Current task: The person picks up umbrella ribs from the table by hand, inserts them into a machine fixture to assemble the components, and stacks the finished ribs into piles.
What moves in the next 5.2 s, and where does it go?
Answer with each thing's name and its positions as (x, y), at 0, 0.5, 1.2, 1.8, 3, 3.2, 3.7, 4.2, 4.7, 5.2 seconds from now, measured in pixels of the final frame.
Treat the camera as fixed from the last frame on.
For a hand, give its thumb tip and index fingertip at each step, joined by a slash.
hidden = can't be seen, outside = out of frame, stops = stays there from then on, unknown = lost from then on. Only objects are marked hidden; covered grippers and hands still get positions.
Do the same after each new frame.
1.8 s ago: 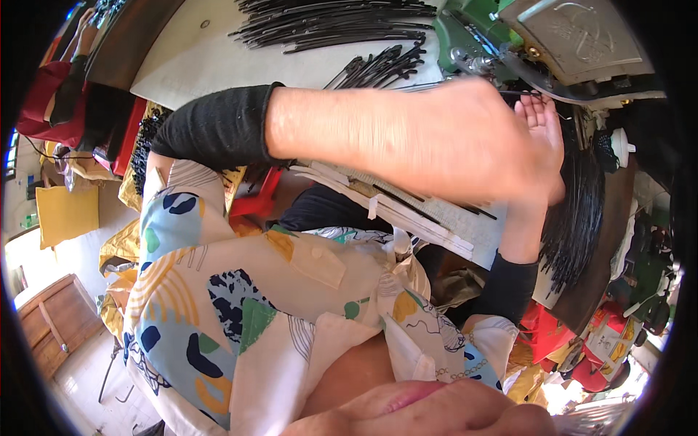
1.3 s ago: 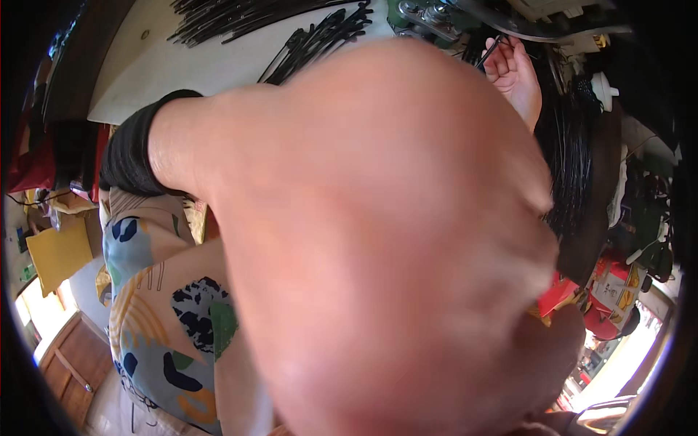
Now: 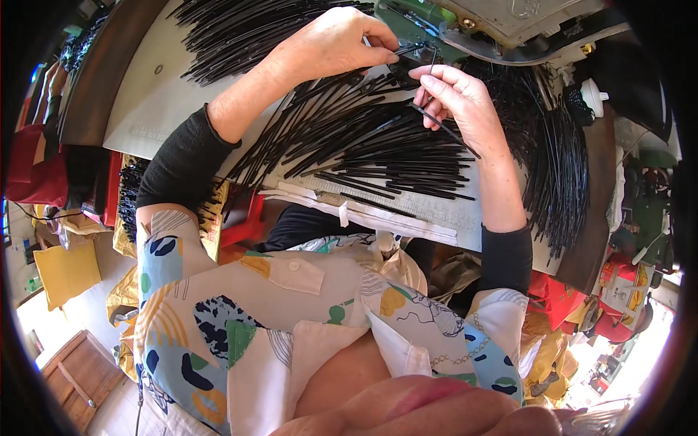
black hinged umbrella rib: (442, 126) (445, 126) (449, 125) (410, 88) (452, 50) (455, 52) (453, 49) (457, 52) (453, 49) (450, 47)
black channel umbrella rib: (365, 64) (370, 62) (360, 71) (381, 80) (424, 34) (427, 37) (426, 38) (433, 41) (427, 35) (427, 37)
left hand: (394, 58)/(391, 48) (400, 57)/(398, 47) (405, 53)/(403, 60) (414, 77)/(411, 78) (408, 23)/(384, 39) (412, 26)/(390, 39) (408, 25)/(383, 39) (416, 28)/(390, 41) (412, 25)/(385, 39) (411, 31)/(391, 40)
right hand: (428, 78)/(412, 78) (433, 76)/(416, 76) (435, 74)/(415, 76) (414, 100)/(404, 103) (489, 62)/(471, 52) (489, 65)/(471, 55) (488, 62)/(471, 55) (492, 64)/(478, 57) (490, 60)/(473, 53) (485, 64)/(472, 57)

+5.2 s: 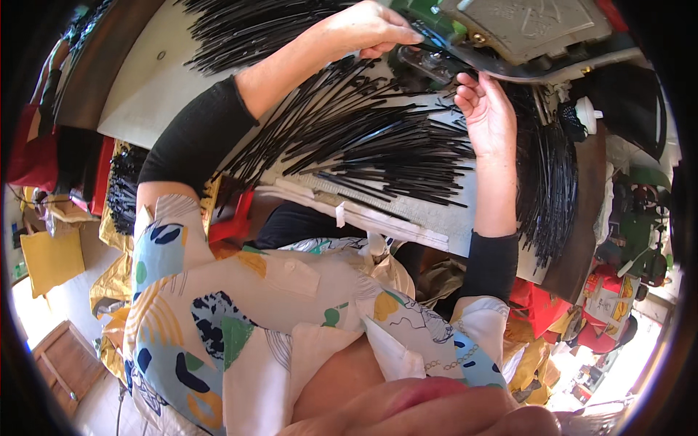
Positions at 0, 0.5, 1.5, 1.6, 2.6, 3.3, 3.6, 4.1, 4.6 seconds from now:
black hinged umbrella rib: (456, 58) (438, 85) (430, 132) (431, 131) (438, 127) (439, 131) (447, 143) (442, 138) (435, 137)
thin black umbrella rib: hidden hidden (374, 73) (377, 71) (403, 63) (400, 68) (384, 102) (387, 113) (387, 114)
left hand: (420, 38)/(399, 46) (419, 58)/(397, 67) (411, 52)/(409, 60) (415, 50)/(411, 60) (434, 51)/(442, 48) (435, 51)/(422, 60) (439, 57)/(433, 66) (440, 56)/(430, 71) (438, 57)/(424, 73)
right hand: (488, 76)/(475, 69) (448, 89)/(451, 74) (428, 115)/(418, 98) (429, 114)/(419, 98) (440, 108)/(430, 91) (442, 103)/(431, 95) (446, 94)/(437, 89) (439, 86)/(432, 81) (434, 85)/(424, 83)

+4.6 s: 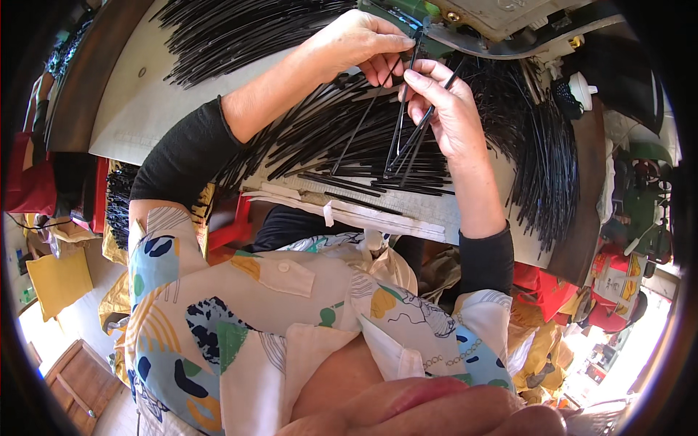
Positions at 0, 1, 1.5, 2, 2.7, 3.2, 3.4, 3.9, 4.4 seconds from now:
black hinged umbrella rib: (421, 125) (456, 125) (563, 165) hidden hidden hidden hidden hidden hidden
thin black umbrella rib: (369, 107) (441, 83) hidden hidden hidden hidden hidden hidden hidden
black hinged umbrella rib: hidden hidden hidden (396, 84) (371, 85) (374, 77) (378, 76) (366, 58) (368, 57)
short black umbrella link: hidden hidden hidden hidden (467, 90) (443, 61) (433, 71) stops
left hand: (415, 42)/(403, 61) (412, 55)/(388, 67) (390, 81)/(382, 73) (398, 81)/(394, 73) (394, 81)/(396, 81) (408, 68)/(398, 72) (412, 66)/(402, 75) (398, 51)/(394, 59) (401, 52)/(397, 59)
right hand: (413, 71)/(404, 71) (452, 93)/(431, 90) (566, 137)/(574, 130) (476, 100)/(473, 92) (473, 96)/(473, 90) (461, 64)/(461, 61) (434, 74)/(433, 71) (439, 92)/(429, 76) unknown

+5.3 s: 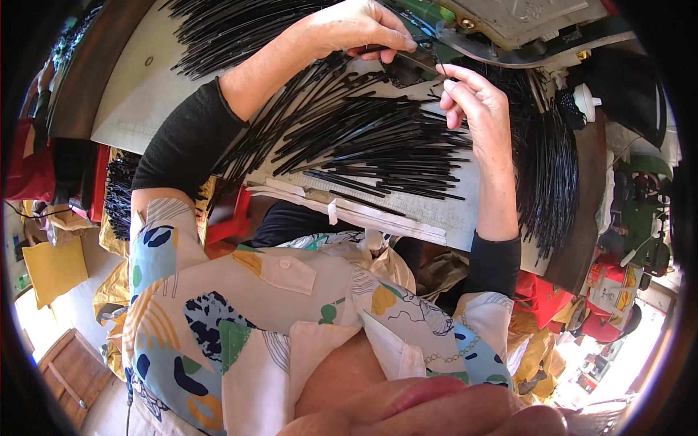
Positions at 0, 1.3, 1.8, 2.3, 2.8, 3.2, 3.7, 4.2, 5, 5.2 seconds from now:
black hinged umbrella rib: (376, 50) (453, 103) (447, 137) (449, 136) (447, 134) (453, 135) (417, 88) (445, 68) (447, 48) (446, 49)
short black umbrella link: (445, 74) hidden (434, 63) (438, 61) (435, 60) (435, 59) hidden hidden hidden hidden
black channel umbrella rib: hidden (357, 6) (367, 50) (370, 55) (366, 55) (344, 66) (373, 80) (418, 72) (420, 36) (419, 38)
left hand: (410, 43)/(407, 54) (348, 4)/(337, 4) (401, 48)/(403, 32) (405, 50)/(407, 33) (403, 52)/(404, 35) (413, 54)/(405, 58) (418, 79)/(395, 86) (419, 72)/(396, 78) (404, 26)/(385, 40) (404, 27)/(388, 42)
right hand: (450, 85)/(439, 70) (502, 77)/(487, 67) (433, 76)/(418, 77) (433, 76)/(419, 76) (429, 76)/(418, 74) (434, 74)/(419, 73) (423, 92)/(414, 91) (468, 73)/(451, 67) (481, 65)/(469, 58) (481, 66)/(468, 60)

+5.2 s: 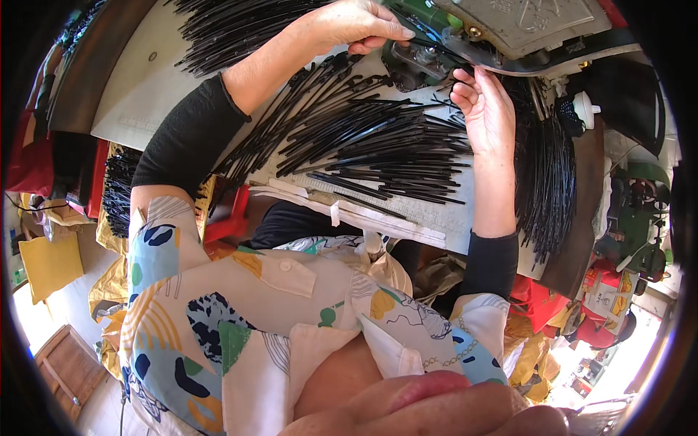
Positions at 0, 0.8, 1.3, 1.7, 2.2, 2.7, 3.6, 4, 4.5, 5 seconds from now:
black hinged umbrella rib: (449, 54) (430, 91) (441, 107) (424, 134) (425, 133) (431, 125) (429, 126) (435, 139) (432, 134) (430, 131)
thin black umbrella rib: hidden hidden (355, 55) (373, 71) (382, 70) (394, 69) (383, 67) (369, 117) (371, 111) (371, 108)
left hand: (409, 32)/(392, 45) (414, 70)/(396, 78) (345, 62)/(338, 52) (401, 57)/(404, 61) (420, 54)/(418, 51) (432, 44)/(434, 47) (427, 49)/(420, 55) (430, 58)/(428, 68) (434, 53)/(419, 73) (430, 51)/(417, 69)
right hand: (483, 72)/(471, 66) (431, 97)/(435, 83) (437, 110)/(429, 98) (424, 119)/(413, 112) (428, 113)/(415, 107) (435, 101)/(421, 92) (434, 101)/(423, 93) (428, 93)/(421, 87) (427, 85)/(416, 79) (427, 80)/(415, 77)

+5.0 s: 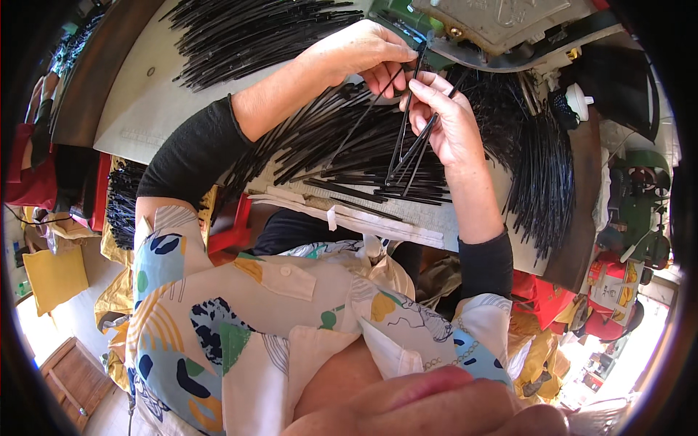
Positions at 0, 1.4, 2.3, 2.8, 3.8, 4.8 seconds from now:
black hinged umbrella rib: (423, 133) (536, 170) hidden hidden hidden hidden
black hinged umbrella rib: hidden (396, 111) (378, 93) (383, 81) (385, 69) (380, 59)
short black umbrella link: hidden hidden (503, 118) (444, 103) (432, 76) (424, 65)
left hand: (419, 55)/(407, 73) (386, 111)/(382, 100) (409, 88)/(400, 85) (417, 69)/(408, 68) (416, 60)/(410, 64) (413, 54)/(403, 65)
right hand: (418, 83)/(406, 81) (543, 150)/(548, 140) (507, 123)/(508, 120) (454, 114)/(455, 112) (433, 89)/(434, 86) (435, 76)/(427, 75)

